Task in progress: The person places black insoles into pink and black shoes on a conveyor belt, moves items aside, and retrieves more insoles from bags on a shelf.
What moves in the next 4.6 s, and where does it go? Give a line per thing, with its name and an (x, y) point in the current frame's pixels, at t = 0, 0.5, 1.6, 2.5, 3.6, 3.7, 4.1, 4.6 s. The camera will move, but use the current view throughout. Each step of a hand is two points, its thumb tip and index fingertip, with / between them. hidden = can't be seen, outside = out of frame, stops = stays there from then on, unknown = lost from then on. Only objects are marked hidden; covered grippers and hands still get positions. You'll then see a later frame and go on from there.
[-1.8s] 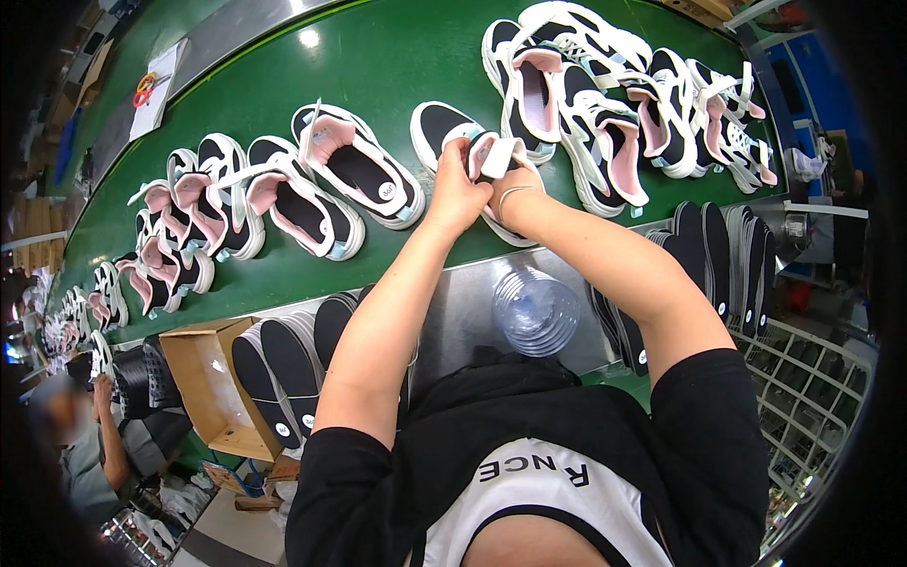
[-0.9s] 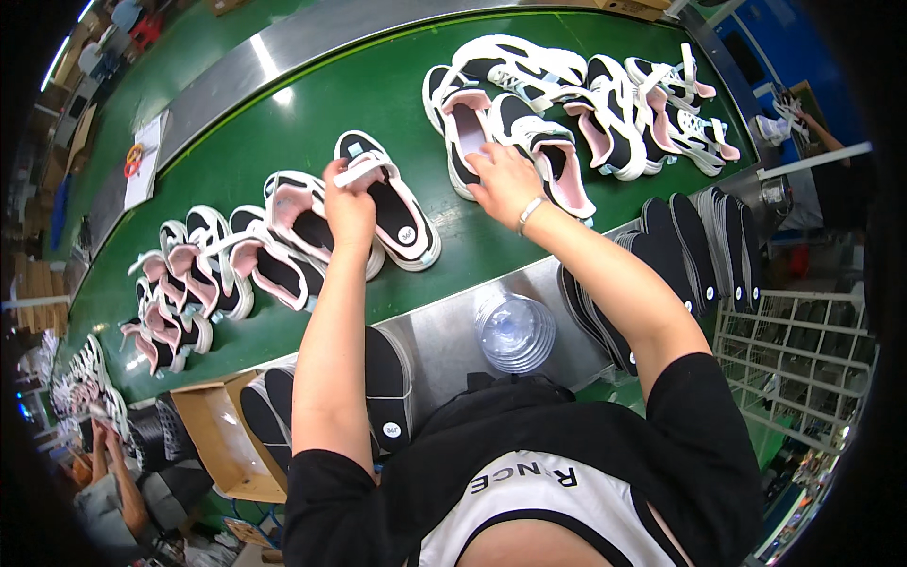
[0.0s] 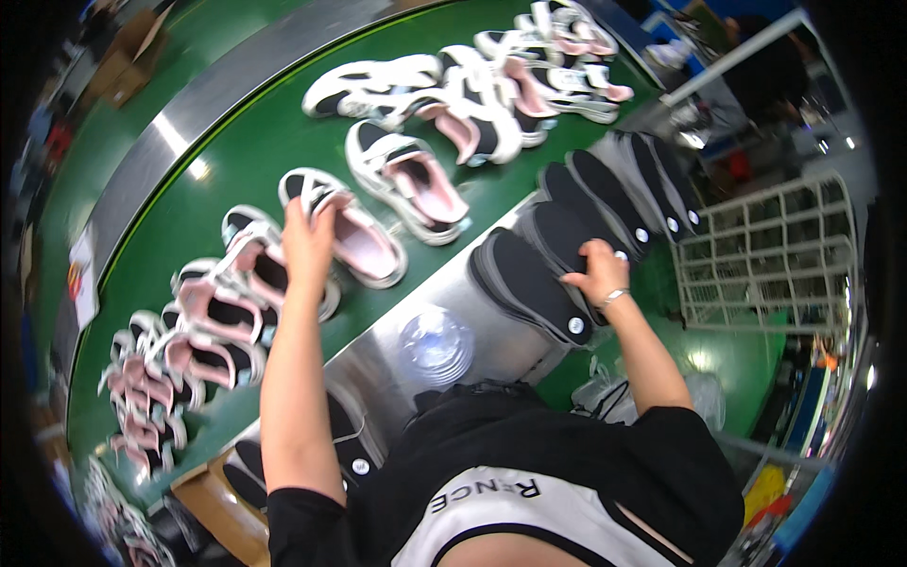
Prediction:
pink and black sneaker: (343, 227) (347, 235) (349, 236) (349, 235) (312, 224) stops
pink and black sneaker: (407, 180) (407, 180) (407, 180) (407, 180) (407, 180) (409, 174) (364, 187) (365, 186)
pink and black sneaker: (475, 109) (475, 109) (475, 109) (475, 109) (475, 109) (475, 109) (469, 117) (499, 105)
black insole: (570, 248) (384, 241) (372, 234) (377, 239) (321, 235) stops
left hand: (334, 206)/(321, 198) (332, 212)/(329, 222) (327, 217)/(325, 226) (327, 213)/(329, 226) (435, 215)/(421, 196) (457, 232)/(443, 212) (408, 236)/(400, 221) (413, 238)/(407, 221)
right hand: (569, 276)/(586, 254) (401, 254)/(410, 249) (396, 253)/(391, 247) (426, 273)/(428, 265) (490, 294)/(483, 289) (487, 218)/(483, 209) (485, 128)/(489, 119) (516, 82)/(524, 69)

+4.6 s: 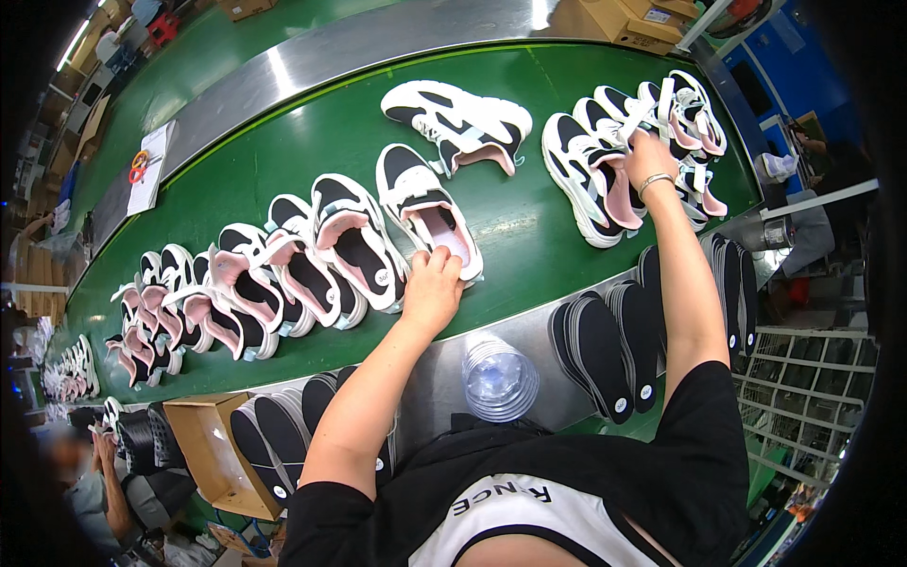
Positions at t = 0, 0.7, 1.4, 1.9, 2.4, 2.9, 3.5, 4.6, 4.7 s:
pink and black sneaker: (428, 213) (436, 214) (470, 220) (473, 230) (469, 228) (470, 227) (466, 228) (481, 235) (480, 235)
pink and black sneaker: (458, 123) (500, 177) (508, 181) stops
black insole: (602, 357) (602, 357) (622, 346) (571, 308) (482, 248) (485, 232) (484, 230) (500, 254) (500, 254)
left hand: (457, 284)/(456, 266) (472, 277)/(471, 261) (447, 176)/(448, 176) (462, 191)/(457, 199) (480, 209)/(461, 201) (476, 234)/(456, 200) (470, 237)/(448, 201) (451, 195)/(470, 208) (449, 195)/(469, 208)
right hand: (614, 155)/(626, 143) (536, 198)/(534, 202) (599, 368)/(621, 344) (603, 321)/(612, 309) (503, 258)/(507, 243) (497, 257)/(502, 253) (478, 255)/(469, 230) (483, 212)/(475, 207) (483, 212)/(477, 209)

